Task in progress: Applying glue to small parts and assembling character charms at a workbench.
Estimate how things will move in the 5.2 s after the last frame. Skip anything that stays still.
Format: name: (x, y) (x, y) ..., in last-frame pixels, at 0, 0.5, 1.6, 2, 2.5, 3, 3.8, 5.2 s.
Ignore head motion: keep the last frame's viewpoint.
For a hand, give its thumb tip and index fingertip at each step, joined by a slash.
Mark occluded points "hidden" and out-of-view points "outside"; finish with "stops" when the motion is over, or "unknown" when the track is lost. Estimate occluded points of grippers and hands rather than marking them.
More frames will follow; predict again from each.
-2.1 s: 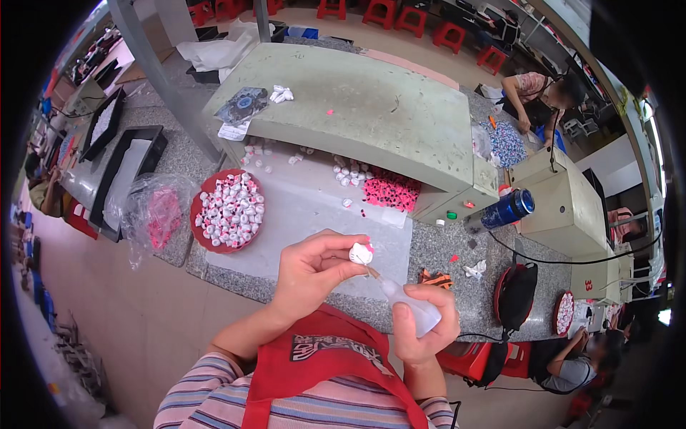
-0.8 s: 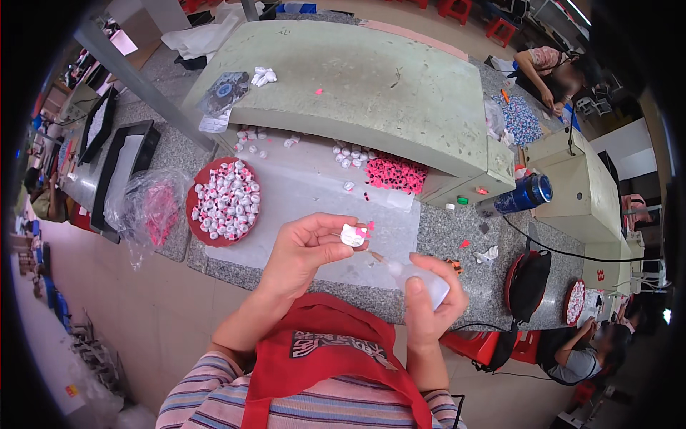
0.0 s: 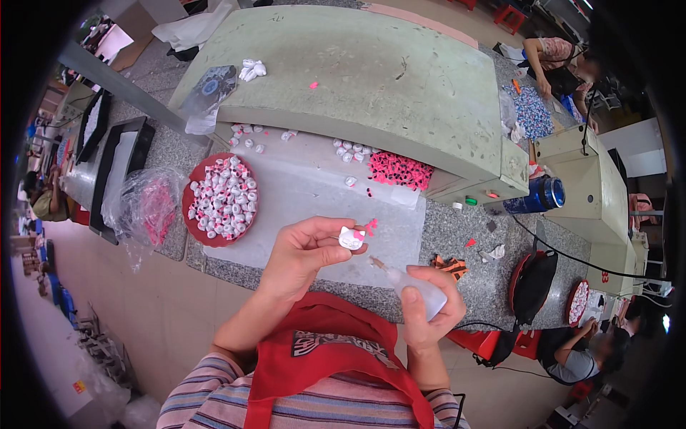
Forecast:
translucent glue bottle: (419, 293) (382, 221) (410, 341) (402, 342) (407, 334) (374, 258) (398, 247) (417, 357)
white cat-head charm: (352, 238) (345, 235) (366, 312) (363, 319) (363, 314) (342, 252) hidden hidden
white cat-head charm: (349, 180) (349, 180) (349, 180) (349, 180) (349, 180) (349, 180) (353, 180) (355, 285)
small pink bow piece: hidden (370, 229) (370, 326) (370, 321) (368, 318) (346, 253) hidden hidden
left hand: (346, 254)/(350, 225) (341, 249)/(346, 224) (357, 316)/(367, 293) (354, 334)/(369, 311) (359, 320)/(366, 307) (339, 256)/(343, 243) (358, 182)/(353, 172) (355, 294)/(351, 267)
right hand: (409, 287)/(417, 268) (375, 224)/(382, 222) (372, 331)/(381, 321) (369, 329)/(383, 327) (370, 321)/(379, 312) (349, 257)/(353, 253) (378, 245)/(390, 231) (399, 345)/(414, 338)

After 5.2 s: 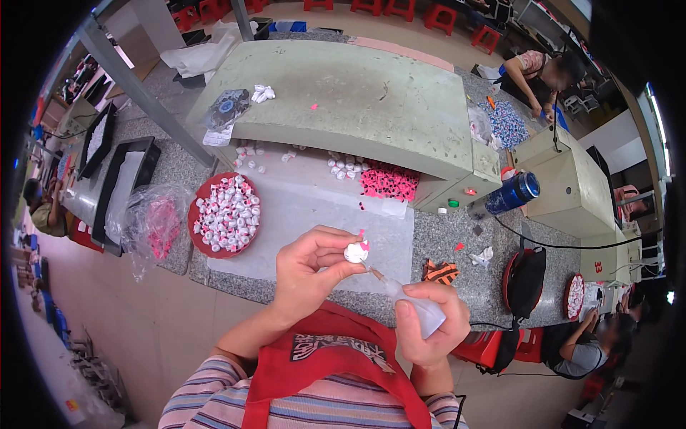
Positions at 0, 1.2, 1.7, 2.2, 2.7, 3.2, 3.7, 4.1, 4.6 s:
translucent glue bottle: (417, 310) (384, 232) (387, 234) (393, 285) (393, 289) (383, 261) (350, 252) (359, 251) (402, 264)
white cat-head charm: (356, 252) (314, 228) (331, 231) (344, 266) (347, 269) (346, 247) (326, 247) hidden hidden
small pink bow piece: hidden (366, 244) (364, 245) (355, 269) (357, 269) (352, 261) (328, 259) hidden hidden
left hand: (356, 265)/(352, 239) (315, 247)/(311, 219) (331, 247)/(329, 223) (343, 278)/(344, 251) (344, 279)/(350, 258) (342, 257)/(349, 243) (323, 256)/(327, 246) (239, 192)/(234, 185) (341, 165)/(335, 151)
right hand: (399, 301)/(412, 289) (373, 235)/(378, 227) (365, 235)/(365, 234) (358, 275)/(364, 270) (357, 278)/(364, 267) (353, 257)/(357, 249) (331, 254)/(333, 252) (341, 248)/(343, 243) (385, 258)/(388, 255)

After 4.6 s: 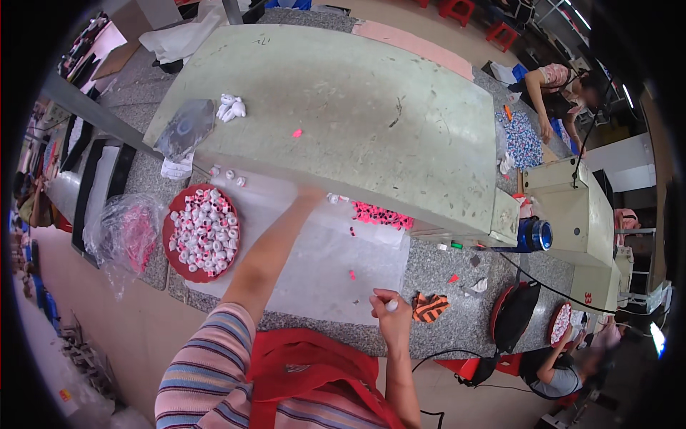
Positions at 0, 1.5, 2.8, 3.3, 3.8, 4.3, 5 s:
translucent glue bottle: (391, 306) (422, 357) outside outside outside (394, 428) (358, 273)
white cat-head charm: hidden (359, 333) (343, 371) (341, 375) (339, 372) (337, 364) (306, 300)
left hand: (333, 175)/(328, 158) (343, 344)/(362, 316) (336, 377)/(342, 362) (335, 380)/(339, 365) (333, 380)/(338, 357) (331, 377)/(335, 348) (303, 314)/(301, 285)
right hand: (374, 298)/(377, 293) (407, 369)/(428, 349) (376, 421)/(396, 418) (372, 421)/(388, 421) (377, 420)/(391, 418) (381, 417)/(395, 416) (353, 275)/(361, 268)

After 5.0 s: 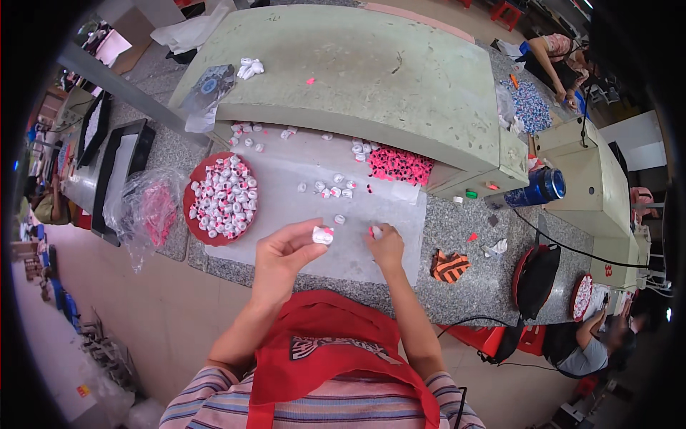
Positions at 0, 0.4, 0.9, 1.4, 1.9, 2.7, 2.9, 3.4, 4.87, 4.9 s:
translucent glue bottle: (376, 232) (399, 236) (407, 304) (401, 305) (388, 258) (392, 311) (384, 297) (367, 244) (402, 229) (400, 229)
white cat-head charm: (323, 235) (336, 247) (355, 290) (356, 283) (350, 246) (348, 301) (342, 289) hidden hidden hidden
small pink bow piece: (371, 231) (369, 247) (362, 296) (362, 285) (354, 246) hidden hidden hidden hidden hidden
left hand: (319, 249)/(317, 220) (333, 264)/(333, 235) (348, 304)/(353, 280) (350, 292)/(359, 274) (346, 250)/(352, 234) (337, 310)/(341, 286) (336, 299)/(337, 279) (238, 206)/(235, 197) (228, 232)/(232, 231) (227, 231)/(231, 228)
right hand: (372, 233)/(380, 227) (379, 238)/(375, 232) (365, 303)/(374, 294) (363, 295)/(371, 280) (356, 253)/(359, 247) (348, 309)/(356, 293) (343, 299)/(350, 283) (344, 237)/(349, 239) (394, 235)/(406, 227) (394, 236)/(407, 228)

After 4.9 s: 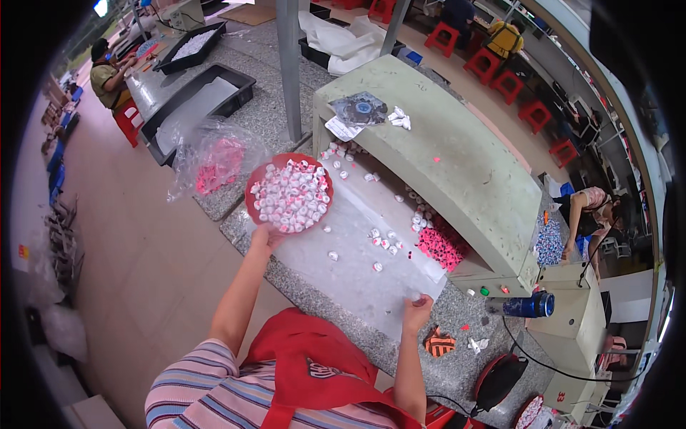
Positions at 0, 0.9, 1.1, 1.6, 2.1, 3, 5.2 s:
red scalloped bowl: (288, 194) (307, 250) (373, 289) (591, 339) (602, 296) (616, 308) (616, 308)
red scalloped bowl: (528, 412) (528, 412) (528, 412) (528, 412) (528, 412) (528, 412) (603, 328)
left hand: (273, 223)/(275, 223) (269, 297)/(274, 276) (301, 326)/(311, 295) (577, 320)/(568, 317) (474, 344)/(469, 327) (471, 377)/(472, 372) (486, 396)/(487, 385)
right hand: (408, 300)/(420, 298) (346, 274)/(345, 254) (401, 334)/(399, 294) (570, 373)/(576, 349) (595, 308)/(596, 302) (522, 388)/(516, 377) (598, 337)/(599, 332)

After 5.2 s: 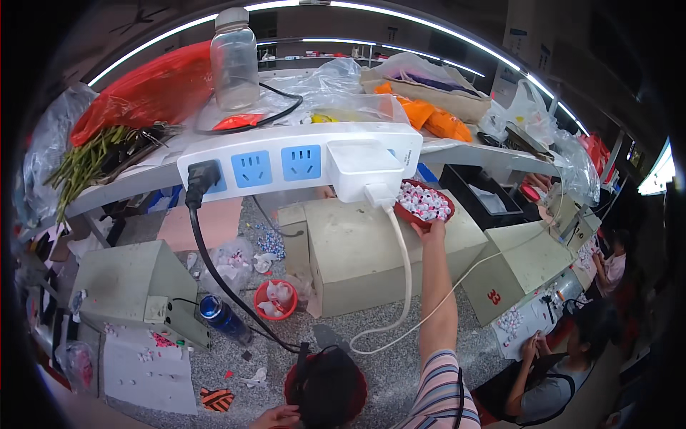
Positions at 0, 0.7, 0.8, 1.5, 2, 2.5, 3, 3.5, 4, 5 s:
red scalloped bowl: (315, 196) (315, 196) (315, 196) (325, 230) (169, 316) (107, 397) (102, 357) stops
left hand: (296, 419)/(298, 407) (309, 416)/(313, 408) (308, 416)/(313, 408) (258, 300)/(266, 298) (173, 347)/(166, 321) (122, 415)/(121, 410) (117, 375)/(120, 383) (137, 363)/(135, 362) (164, 394)/(157, 390) (177, 398)/(166, 388)
right hand: (428, 218)/(431, 212) (403, 281)/(402, 274) (391, 293)/(389, 287) (368, 249)/(374, 245) (349, 271)/(346, 259) (328, 346)/(331, 347) (321, 405)/(326, 402) (335, 390)/(337, 387) (367, 318)/(364, 314) (350, 207)/(354, 215)

